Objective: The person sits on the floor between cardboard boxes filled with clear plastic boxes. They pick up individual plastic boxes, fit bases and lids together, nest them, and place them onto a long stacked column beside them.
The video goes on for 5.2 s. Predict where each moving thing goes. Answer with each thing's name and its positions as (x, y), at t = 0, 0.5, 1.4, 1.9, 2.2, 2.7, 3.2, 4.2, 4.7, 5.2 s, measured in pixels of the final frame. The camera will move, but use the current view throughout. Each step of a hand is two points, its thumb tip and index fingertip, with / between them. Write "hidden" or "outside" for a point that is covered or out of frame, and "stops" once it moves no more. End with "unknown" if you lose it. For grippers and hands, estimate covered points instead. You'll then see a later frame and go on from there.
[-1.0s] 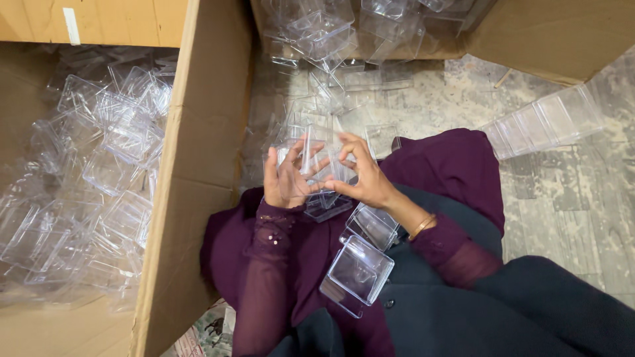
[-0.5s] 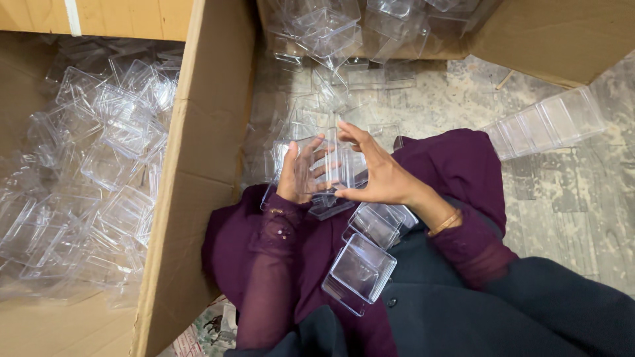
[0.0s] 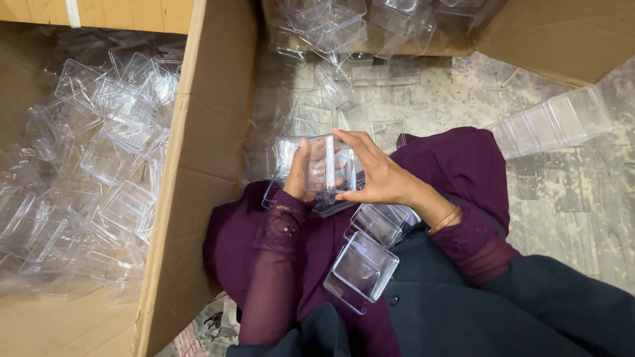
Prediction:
clear plastic box lid: (319, 165) (324, 164) (324, 163) (331, 171) (455, 142) (593, 117) (593, 112) (601, 107) stops
clear plastic box base: (342, 164) (341, 164) (339, 163) (347, 172) (472, 139) (610, 113) (610, 107) (614, 102) stops
clear plastic box lid: hidden hidden hidden hidden hidden (337, 86) (275, 157) (318, 163) stops
left hand: (302, 139)/(333, 137) (302, 140)/(330, 138) (305, 141)/(334, 140) (318, 146)/(342, 146) (337, 111)/(329, 94) (349, 102)/(337, 70) (245, 147)/(275, 128) (299, 144)/(323, 139) (303, 142)/(329, 137) (308, 145)/(331, 140)
right hand: (340, 201)/(333, 129) (340, 199)/(336, 129) (342, 200)/(336, 131) (345, 204)/(349, 136) (449, 155)/(499, 89) (575, 132)/(630, 93) (579, 122)/(633, 83) (336, 185)/(331, 125) (341, 193)/(335, 117) (341, 202)/(334, 129)

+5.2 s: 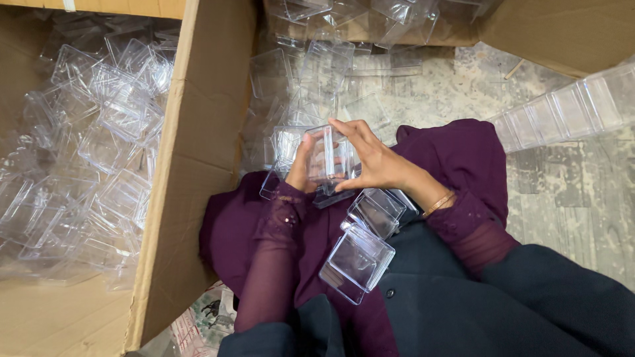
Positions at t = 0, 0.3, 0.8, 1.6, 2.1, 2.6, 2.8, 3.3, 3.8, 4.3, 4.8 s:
clear plastic box lid: (319, 154) (327, 158) outside outside outside stops
clear plastic box base: (340, 153) (344, 160) outside outside outside stops
clear plastic box lid: (270, 73) (270, 73) (272, 73) (262, 141) (299, 141) (299, 146) (303, 145) (306, 141) (309, 144) (316, 149) outside
clear plastic box base: hidden hidden hidden (370, 115) (363, 114) (322, 133) (321, 141) (329, 139) (332, 142) (337, 148) outside
left hand: (305, 135)/(329, 131) (310, 135)/(338, 135) (291, 85)/(279, 92) (248, 142)/(252, 123) (262, 123)/(293, 119) (275, 124)/(304, 122) (281, 123)/(311, 122) (286, 123)/(312, 122) (290, 127)/(317, 125) (301, 133)/(325, 132) (286, 126)/(299, 118)
right hand: (338, 193)/(331, 119) (340, 193)/(334, 119) (618, 113)/outside (622, 96)/outside (362, 136)/(355, 128) (328, 150)/(334, 130) (323, 162)/(330, 128) (324, 172)/(316, 103) (328, 178)/(320, 108) (331, 185)/(328, 119) (571, 96)/outside

